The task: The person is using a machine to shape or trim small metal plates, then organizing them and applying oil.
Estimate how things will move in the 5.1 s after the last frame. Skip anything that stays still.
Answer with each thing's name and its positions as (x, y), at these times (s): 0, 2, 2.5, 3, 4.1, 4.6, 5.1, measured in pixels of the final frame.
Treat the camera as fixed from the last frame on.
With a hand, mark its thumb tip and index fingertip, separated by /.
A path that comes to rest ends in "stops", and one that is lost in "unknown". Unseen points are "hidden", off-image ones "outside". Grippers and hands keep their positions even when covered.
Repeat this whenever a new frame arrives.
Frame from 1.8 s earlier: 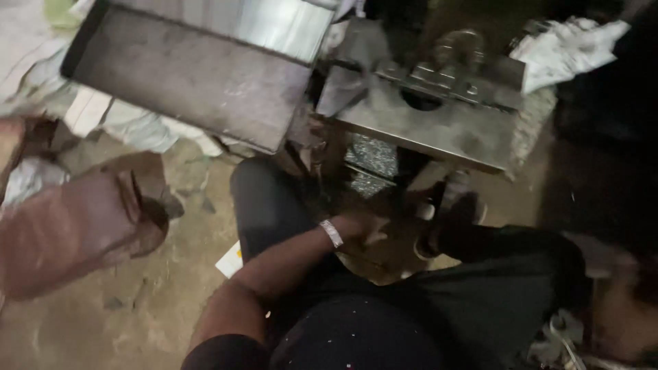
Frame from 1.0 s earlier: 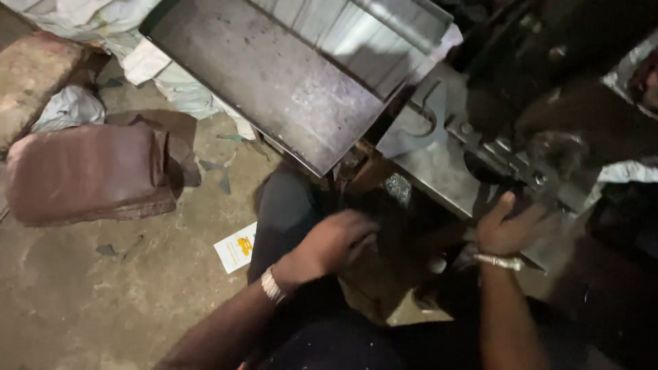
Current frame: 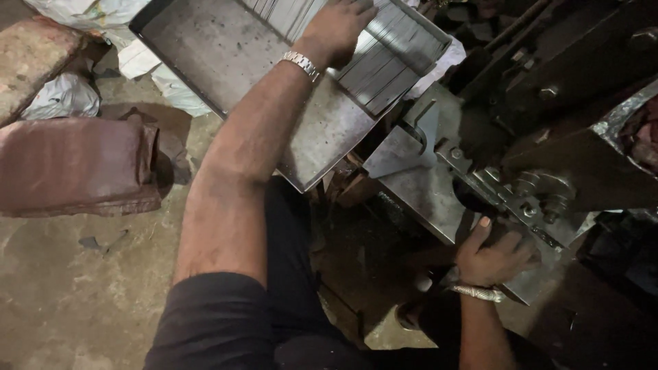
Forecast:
right hand: (485, 218)/(511, 222) (483, 217)/(500, 228) (481, 215)/(505, 219) (481, 217)/(497, 225) (481, 215)/(500, 224) (483, 216)/(500, 224) (486, 215)/(505, 223)

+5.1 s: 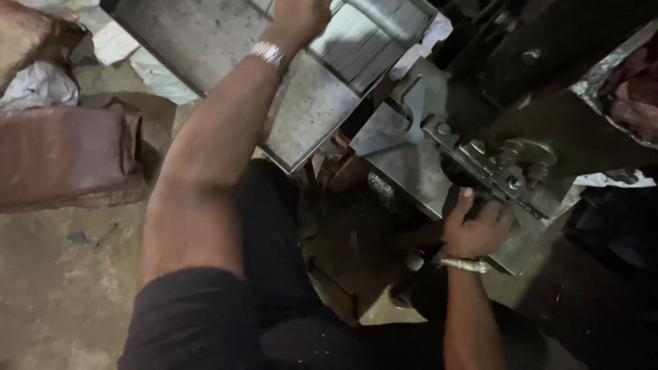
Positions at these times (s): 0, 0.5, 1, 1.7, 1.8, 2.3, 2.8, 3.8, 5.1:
thin bunch of notched metal plates: hidden (400, 129) (422, 111) (411, 123) stops
left hand: (319, 1)/(318, 3) (376, 130)/(384, 106) (411, 139)/(440, 124) (394, 150)/(398, 134) (390, 149)/(398, 135) (400, 136)/(399, 107) (428, 66)/(439, 26) (392, 58)/(395, 12) (390, 60)/(390, 14)
right hand: (468, 189)/(487, 196) (471, 188)/(489, 197) (471, 191)/(485, 200) (471, 188)/(479, 203) stops

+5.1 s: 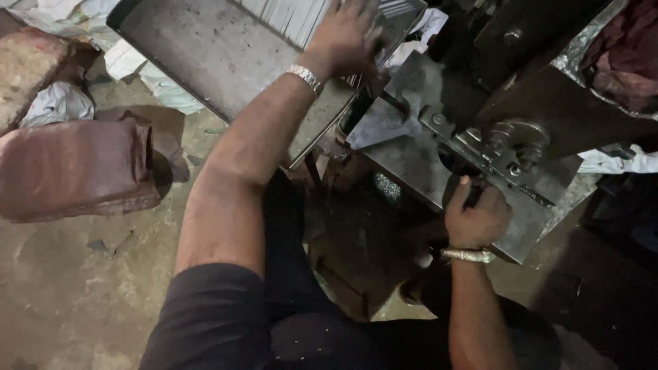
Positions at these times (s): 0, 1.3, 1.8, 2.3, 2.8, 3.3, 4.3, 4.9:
thick stack of notched metal plates: (374, 41) (362, 33) (353, 50) (367, 44) (366, 43) (367, 42) (354, 36) (373, 39)
left hand: (381, 49)/(379, 4) (396, 38)/(399, 32) (375, 29)/(361, 23) (385, 26)/(384, 19) (375, 16)/(374, 14) (382, 32)/(388, 16) (389, 31)/(399, 14) (375, 34)/(379, 19)

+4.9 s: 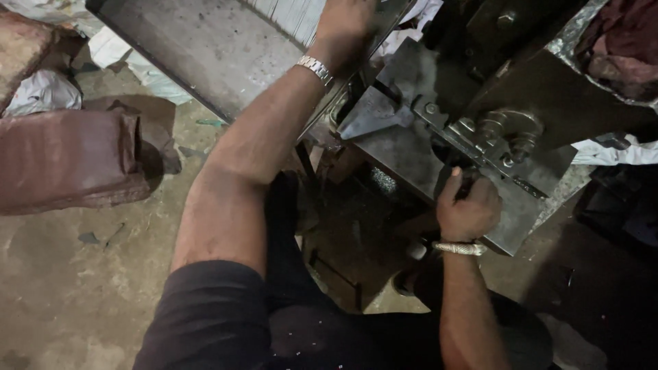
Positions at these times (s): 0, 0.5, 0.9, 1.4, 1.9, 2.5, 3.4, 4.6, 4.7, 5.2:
thick stack of notched metal plates: (365, 29) (367, 27) (372, 26) (372, 29) (370, 26) (323, 84) (317, 87) (406, 77) (409, 74) (404, 81)
left hand: (368, 24)/(372, 7) (342, 33)/(349, 4) (363, 41)/(359, 5) (390, 35)/outside (378, 34)/outside (332, 98)/(319, 52) (326, 96)/(313, 56) (406, 93)/(404, 46) (405, 95)/(406, 53) (400, 112)/(419, 72)

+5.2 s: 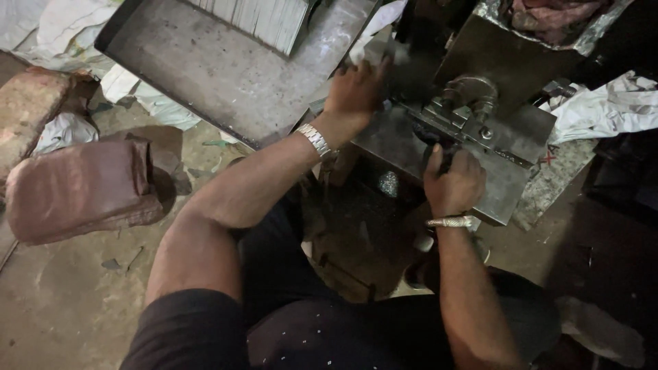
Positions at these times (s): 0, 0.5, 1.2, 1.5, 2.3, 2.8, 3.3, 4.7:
thick stack of notched metal plates: (372, 68) (378, 82) (373, 90) stops
small stack of notched metal plates: (292, 26) (292, 26) (292, 26) (292, 26) (303, 28) (310, 29) (313, 30) (302, 85)
left hand: (373, 97)/(383, 58) (355, 121)/(362, 72) (364, 119)/(359, 85) (338, 55)/(330, 49) unknown

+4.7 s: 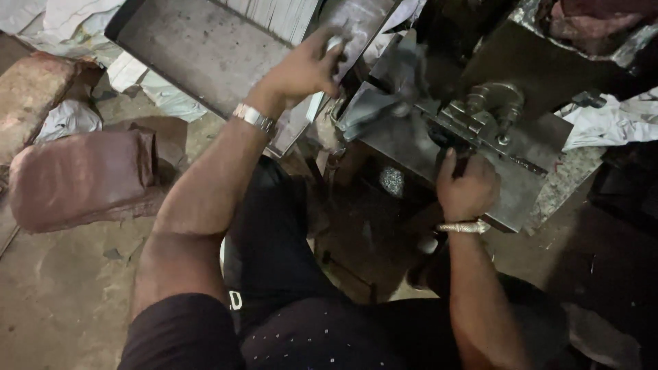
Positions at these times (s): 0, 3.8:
left hand: (345, 74)/(348, 40) (427, 215)/(438, 201)
right hand: (451, 151)/(467, 160) (476, 170)/(475, 168)

